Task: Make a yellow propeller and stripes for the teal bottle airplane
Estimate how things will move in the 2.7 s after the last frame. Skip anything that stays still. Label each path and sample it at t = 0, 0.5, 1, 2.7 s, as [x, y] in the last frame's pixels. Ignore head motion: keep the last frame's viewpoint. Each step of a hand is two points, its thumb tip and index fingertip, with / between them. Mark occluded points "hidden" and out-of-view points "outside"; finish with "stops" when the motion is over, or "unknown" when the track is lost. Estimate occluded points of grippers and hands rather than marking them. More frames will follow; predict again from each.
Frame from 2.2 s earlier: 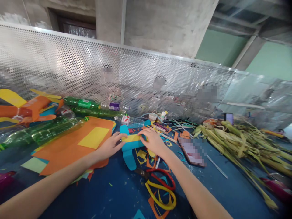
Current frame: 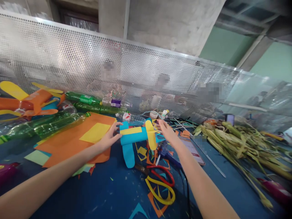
teal bottle airplane with yellow stripe and tail: [135, 134] [136, 132] [142, 113] [132, 133]
dark blue hot glue gun: [168, 156] [168, 156] [168, 156] [171, 142]
left hand: [122, 134]/[123, 126] [123, 128]/[120, 119] [126, 115]/[121, 115] [130, 123]/[137, 131]
right hand: [160, 121]/[156, 121] [157, 125]/[150, 128] [160, 122]/[155, 118] [170, 149]/[169, 144]

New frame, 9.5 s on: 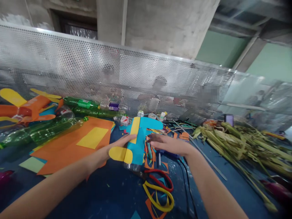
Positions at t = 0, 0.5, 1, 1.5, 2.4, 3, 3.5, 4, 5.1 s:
teal bottle airplane with yellow stripe and tail: [136, 141] [142, 143] [142, 142] [143, 139] [132, 126] [153, 115] [141, 132] [143, 132] [133, 132]
left hand: [135, 138]/[139, 137] [144, 141]/[143, 131] [144, 142]/[144, 133] [147, 146]/[143, 133] [133, 126]/[135, 126] [135, 137]/[134, 134] [128, 124]/[128, 122] [128, 127]/[129, 125] [120, 130]/[121, 128]
right hand: [150, 144]/[144, 138] [142, 133]/[139, 130] [144, 136]/[140, 132] [145, 130]/[139, 126] [142, 135]/[138, 132] [170, 123]/[164, 126] [161, 126]/[153, 133] [163, 125]/[152, 131] [164, 164]/[164, 161]

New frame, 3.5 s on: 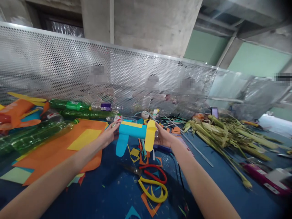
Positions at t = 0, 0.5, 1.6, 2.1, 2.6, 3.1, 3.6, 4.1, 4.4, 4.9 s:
teal bottle airplane with yellow stripe and tail: [134, 130] [136, 130] [127, 131] [121, 124] [122, 125] [126, 131] [129, 136] [131, 141] stops
scissors with red and yellow handles: [147, 179] [147, 179] [147, 179] [154, 176] [159, 138] [162, 142] stops
light teal pen: hidden hidden hidden hidden hidden hidden [163, 129] [145, 143] [136, 154] [137, 157]
left hand: [121, 123]/[121, 122] [121, 126]/[122, 124] [113, 130]/[114, 128] [107, 126]/[110, 126] [109, 127]/[111, 128] [112, 131]/[115, 129] [115, 136]/[117, 129] [119, 143]/[120, 133] [119, 146]/[121, 135] [129, 164]/[131, 162]
right hand: [153, 123]/[146, 130] [155, 122]/[145, 128] [157, 158]/[157, 156] [162, 186]/[159, 182] [157, 142]/[160, 143] [144, 147]/[148, 149] [163, 132]/[164, 131] [151, 139]/[152, 140] [141, 148]/[140, 149] [140, 151]/[136, 155]

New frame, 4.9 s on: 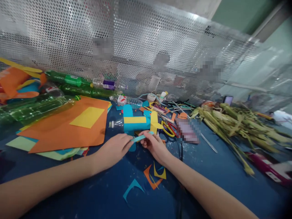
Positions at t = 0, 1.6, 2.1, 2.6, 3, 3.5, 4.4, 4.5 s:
light teal pen: [142, 137] [137, 132] [136, 130] [140, 131] [147, 141] [152, 150] [146, 143] [146, 143]
left hand: [134, 143]/[135, 142] [132, 139]/[132, 142] [131, 137]/[131, 141] [136, 138]/[135, 142] [138, 146]/[140, 145] [137, 154]/[140, 150] [136, 148]/[137, 151] [137, 147]/[137, 151]

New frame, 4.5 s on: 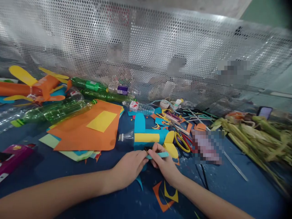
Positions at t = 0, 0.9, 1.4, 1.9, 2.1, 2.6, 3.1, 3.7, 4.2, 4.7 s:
light teal pen: [157, 156] [161, 154] [152, 149] [155, 148] [163, 149] [160, 157] [150, 159] [147, 163] [169, 156] [186, 117]
left hand: [147, 159]/[147, 163] [139, 168]/[142, 159] [140, 174]/[142, 160] [139, 171]/[141, 158] [133, 164]/[139, 154] [130, 155]/[135, 155] [132, 161]/[140, 156] [126, 170]/[140, 159] [129, 157]/[135, 147] [137, 167]/[145, 159]
right hand: [149, 149]/[154, 156] [156, 146]/[158, 153] [149, 147]/[154, 153] [151, 145]/[156, 152] [159, 145]/[162, 153] [158, 153]/[160, 160] [147, 161]/[151, 160] [146, 167]/[146, 166] [172, 154]/[165, 159] [185, 119]/[182, 117]

